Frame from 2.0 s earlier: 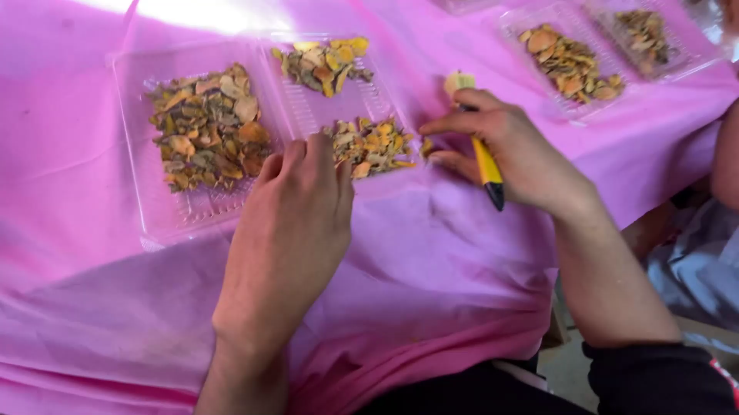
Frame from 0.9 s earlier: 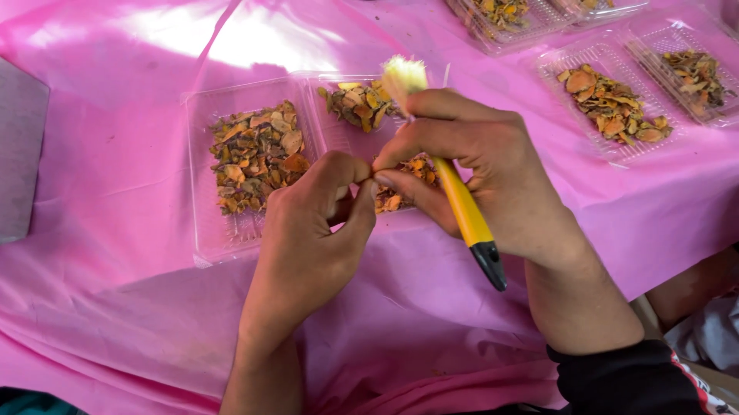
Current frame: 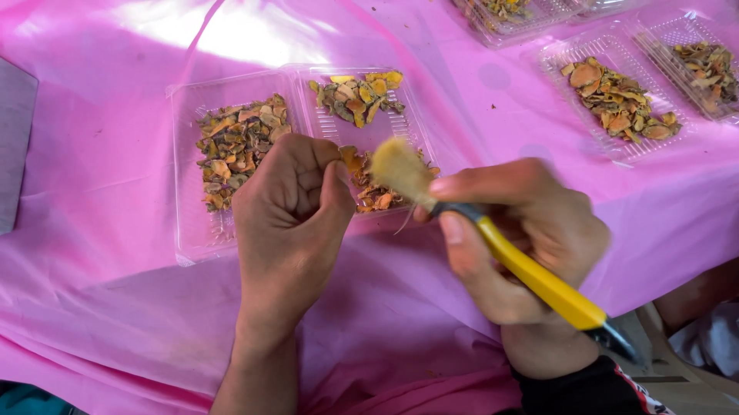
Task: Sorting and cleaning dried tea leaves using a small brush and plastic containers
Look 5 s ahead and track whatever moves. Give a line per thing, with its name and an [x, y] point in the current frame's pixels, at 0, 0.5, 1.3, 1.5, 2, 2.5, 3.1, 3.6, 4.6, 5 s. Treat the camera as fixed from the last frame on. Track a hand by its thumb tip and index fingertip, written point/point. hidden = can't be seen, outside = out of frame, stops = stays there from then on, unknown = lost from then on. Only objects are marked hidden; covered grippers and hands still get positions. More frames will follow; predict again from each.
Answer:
small yellow-handled brush: [497, 242] [459, 243] [449, 202] [477, 192] [518, 188] [465, 257] [438, 257] [465, 221] [419, 104] [427, 174]
dried orange-tan leaf piece: [349, 156] [356, 159] [383, 181] [406, 179] [389, 178] [366, 161] [347, 153] [350, 156] hidden hidden
left hand: [339, 171]/[342, 188] [354, 174]/[357, 184] [373, 182]/[366, 211] [361, 194]/[361, 196] [380, 192]/[377, 203] [357, 182]/[351, 199] [336, 166]/[334, 189] [340, 168]/[346, 189] [335, 215]/[345, 232] [345, 208]/[348, 229]
right hand: [446, 216]/[447, 189] [423, 225]/[406, 226] [395, 197]/[397, 178] [427, 181]/[420, 172] [475, 170]/[520, 110] [415, 227]/[409, 215] [407, 236]/[393, 228] [435, 200]/[422, 179] [362, 94]/[357, 94] [390, 204]/[375, 194]

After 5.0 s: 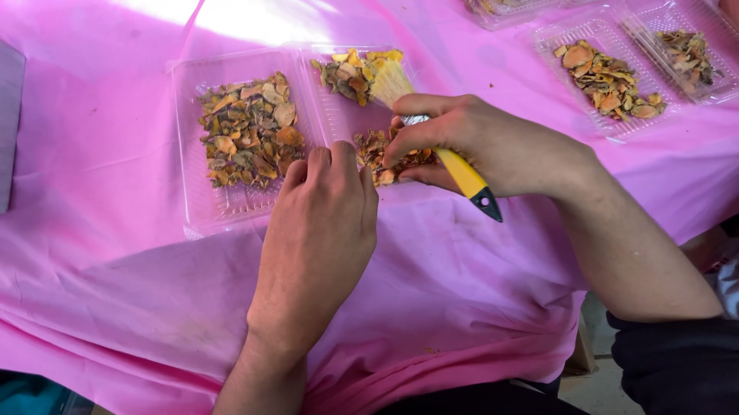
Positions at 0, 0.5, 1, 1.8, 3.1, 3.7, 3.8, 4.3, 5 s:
small yellow-handled brush: [436, 145] [431, 145] [431, 144] [474, 153] [482, 163] [545, 152] [525, 181] [530, 196] [470, 163]
dried yellow leaf piece: hidden hidden hidden [396, 168] [416, 166] [383, 139] [383, 136] [384, 138] [403, 145]
left hand: [356, 180]/[358, 201] [368, 174]/[361, 184] [374, 174]/[367, 184] [384, 164]/[394, 179] [398, 175]/[409, 170] [367, 151]/[367, 162] [368, 148]/[367, 160] [366, 154]/[368, 166] [389, 151]/[393, 171]
right hand: [400, 176]/[384, 167] [394, 174]/[379, 170] [388, 180]/[386, 182] [404, 171]/[408, 158] [417, 175]/[429, 175] [510, 138]/[534, 85] [485, 174]/[521, 125] [483, 171]/[480, 142] [415, 152]/[419, 141]

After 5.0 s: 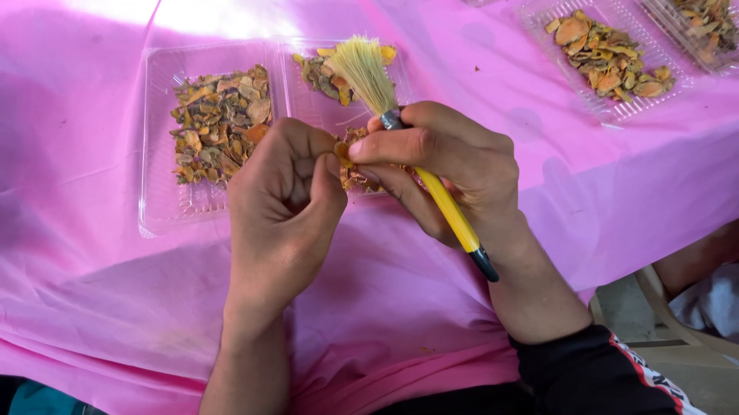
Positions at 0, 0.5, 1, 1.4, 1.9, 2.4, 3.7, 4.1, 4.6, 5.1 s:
small yellow-handled brush: [418, 168] [441, 152] [476, 222] [494, 211] [468, 221] [419, 120] [399, 149] [403, 134] [412, 161] [465, 220]
dried yellow leaf piece: [343, 151] [373, 163] [347, 154] [338, 145] [329, 144] hidden hidden hidden hidden hidden
left hand: [333, 158]/[333, 180] [363, 183]/[362, 189] [344, 178]/[331, 191] [332, 170]/[328, 183] [319, 167]/[317, 178] [350, 176]/[341, 175] [309, 174]/[309, 186] [329, 174]/[325, 184] [337, 184]/[331, 198] [311, 170]/[301, 195]
right hand: [359, 158]/[357, 147] [383, 148]/[380, 146] [418, 208]/[396, 178] [425, 189]/[411, 159] [402, 210]/[371, 196] [353, 127]/[357, 119] [358, 176]/[353, 182] [340, 163]/[335, 144] [346, 177]/[350, 149] [412, 197]/[435, 164]

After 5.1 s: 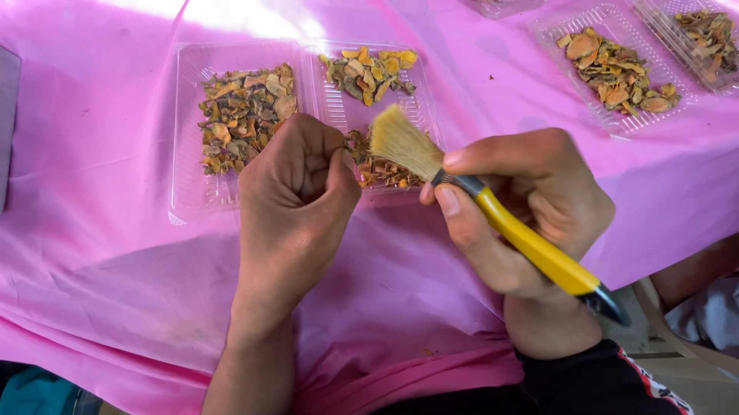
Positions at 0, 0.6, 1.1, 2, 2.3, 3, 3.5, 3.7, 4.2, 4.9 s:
small yellow-handled brush: [494, 212] [531, 192] [548, 214] [549, 206] [553, 173] [484, 161] [543, 221] [562, 200] [525, 222] [499, 196]
dried dark brown leaf piece: [356, 145] [382, 153] [384, 148] [385, 146] [383, 140] [406, 146] [389, 154] [396, 153] [386, 149] [371, 143]
left hand: [342, 161]/[335, 184] [360, 177]/[364, 186] [368, 171]/[372, 178] [370, 164]/[375, 167] [368, 157]/[369, 168] [393, 165]/[402, 158] [368, 172]/[376, 165] [388, 175]/[385, 169] [376, 172]/[377, 153] [351, 147]/[359, 153]
right hand: [444, 189]/[467, 158] [476, 161]/[502, 136] [479, 176]/[485, 167] [492, 163]/[502, 151] [491, 147]/[488, 133] [432, 149]/[417, 137] [485, 208]/[491, 185] [496, 180]/[513, 144] [459, 203]/[459, 182] [440, 187]/[433, 166]

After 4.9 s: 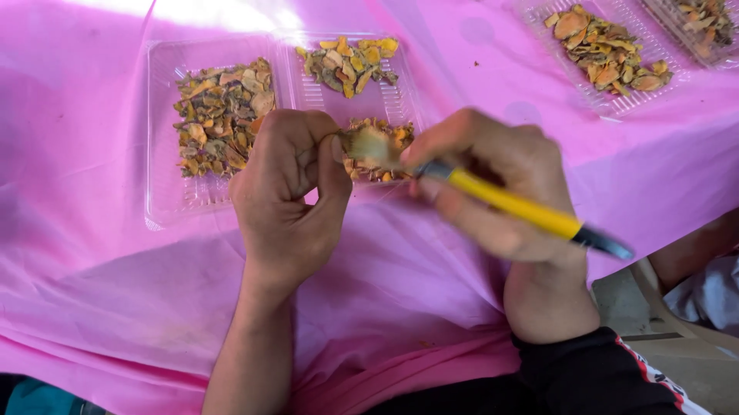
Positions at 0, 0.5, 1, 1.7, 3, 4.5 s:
small yellow-handled brush: [480, 190] [401, 105] [383, 13] [397, 111] [429, 217] [469, 180]
dried dark brown leaf piece: [348, 141] [332, 120] hidden hidden hidden hidden
dried orange-brown leaf piece: hidden hidden hidden hidden [332, 127] [343, 141]
left hand: [328, 146]/[335, 152] [325, 142]/[323, 152] [371, 201]/[352, 200] [360, 186]/[346, 208] [324, 161]/[318, 178] [323, 159]/[323, 184]
right hand: [421, 184]/[412, 162] [334, 124]/[323, 107] [338, 20]/[351, 38] [356, 135]/[363, 129] [380, 195]/[383, 186] [412, 165]/[414, 150]

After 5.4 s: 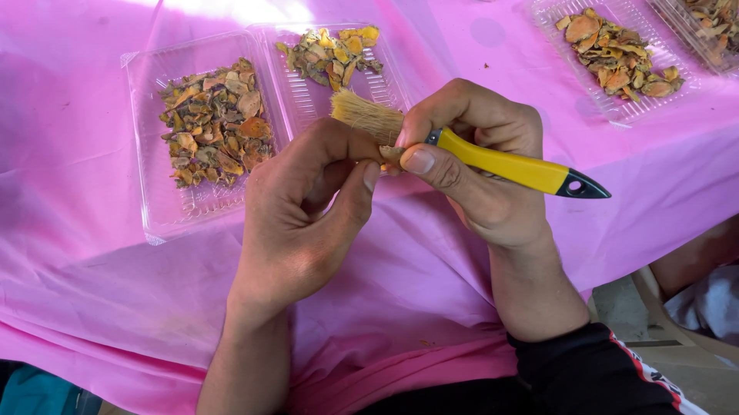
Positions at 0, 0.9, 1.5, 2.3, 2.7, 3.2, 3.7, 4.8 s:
small yellow-handled brush: [466, 151] [487, 210] [512, 197] [471, 174] [458, 216] [492, 137] [369, 3] [406, 113]
dried orange-brown leaf piece: [390, 156] [367, 149] [354, 146] [389, 156] [345, 141] [348, 137] [323, 8] hidden
left hand: [372, 168]/[372, 181] [347, 154]/[337, 181] [340, 158]/[337, 181] [367, 162]/[374, 171] [328, 148]/[328, 170] [330, 135]/[328, 163] [350, 168]/[345, 164] [357, 189]/[343, 182]
right hand: [409, 152]/[410, 141] [442, 195]/[449, 161] [460, 183]/[473, 140] [400, 160]/[400, 151] [406, 200]/[401, 176] [436, 106]/[419, 89] [335, 5]/[342, 29] [367, 123]/[344, 110]

